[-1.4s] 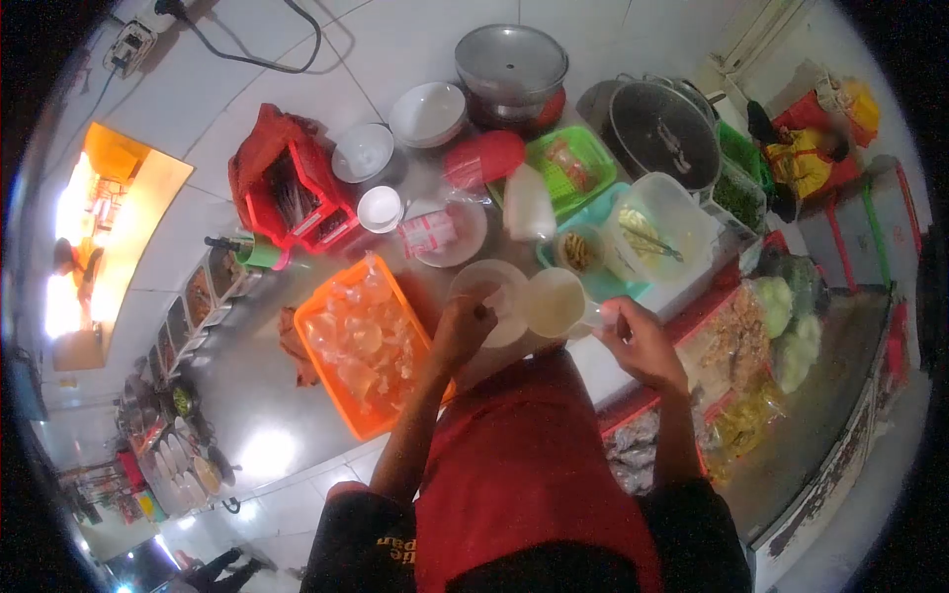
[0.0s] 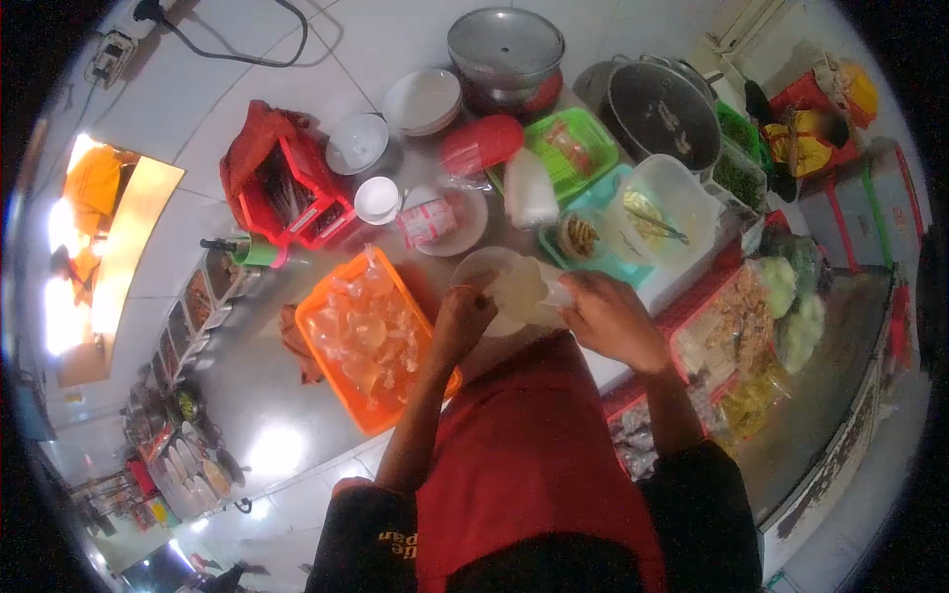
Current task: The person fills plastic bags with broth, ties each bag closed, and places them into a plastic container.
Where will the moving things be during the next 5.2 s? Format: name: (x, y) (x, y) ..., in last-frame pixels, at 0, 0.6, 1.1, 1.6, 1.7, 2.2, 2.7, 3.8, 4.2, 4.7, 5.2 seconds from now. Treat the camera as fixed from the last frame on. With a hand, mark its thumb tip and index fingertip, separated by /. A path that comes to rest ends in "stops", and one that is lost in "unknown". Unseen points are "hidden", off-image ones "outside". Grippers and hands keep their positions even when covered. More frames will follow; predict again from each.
translucent plastic measuring jug: (531, 292) (525, 289) (522, 287) (537, 285) (566, 286) (611, 282) stops
left hand: (490, 304)/(492, 277) (489, 299)/(490, 288) (481, 303)/(486, 274) (474, 303)/(478, 277) (474, 303)/(476, 277) (469, 299)/(470, 273) (466, 300)/(471, 282) (480, 293)/(466, 292) (502, 296)/(495, 270) (505, 291)/(501, 278) (496, 292)/(493, 286)
right hand: (571, 308)/(570, 283) (565, 305)/(566, 283) (563, 302)/(563, 283) (586, 307)/(586, 289) (608, 314)/(614, 299) (630, 319)/(641, 310) (641, 302)/(648, 287) (491, 296)/(495, 289) (489, 286)/(485, 276) (527, 253)/(522, 249) (518, 286)/(517, 280)

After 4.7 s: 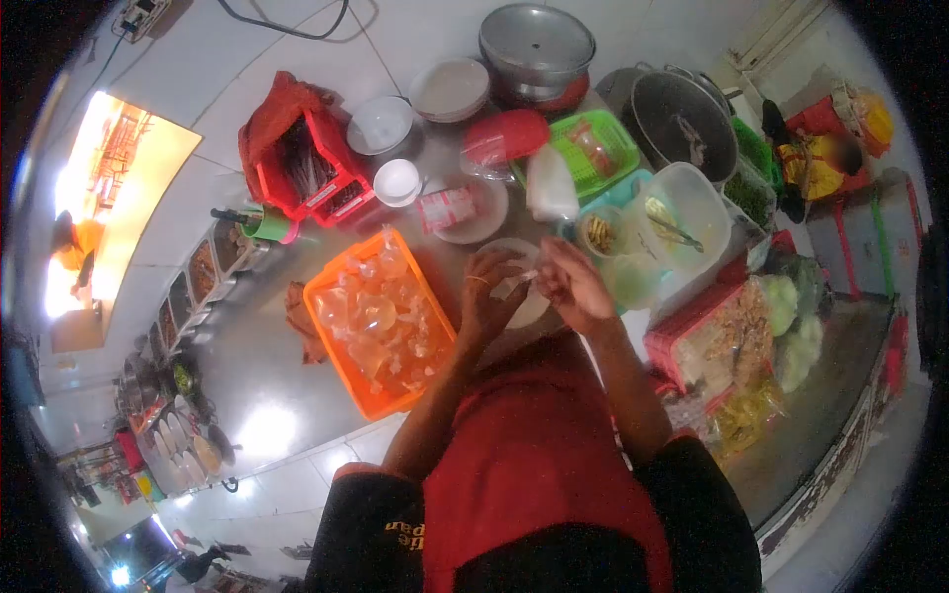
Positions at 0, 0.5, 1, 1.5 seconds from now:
small clear plastic bag: (522, 277) (517, 276) (531, 288) (393, 345)
left hand: (524, 282)/(521, 268) (516, 282)/(514, 275) (524, 271)/(533, 259) (381, 344)/(376, 332)
right hand: (552, 245)/(546, 241) (540, 277)/(539, 270) (533, 296)/(515, 287) (391, 327)/(395, 321)

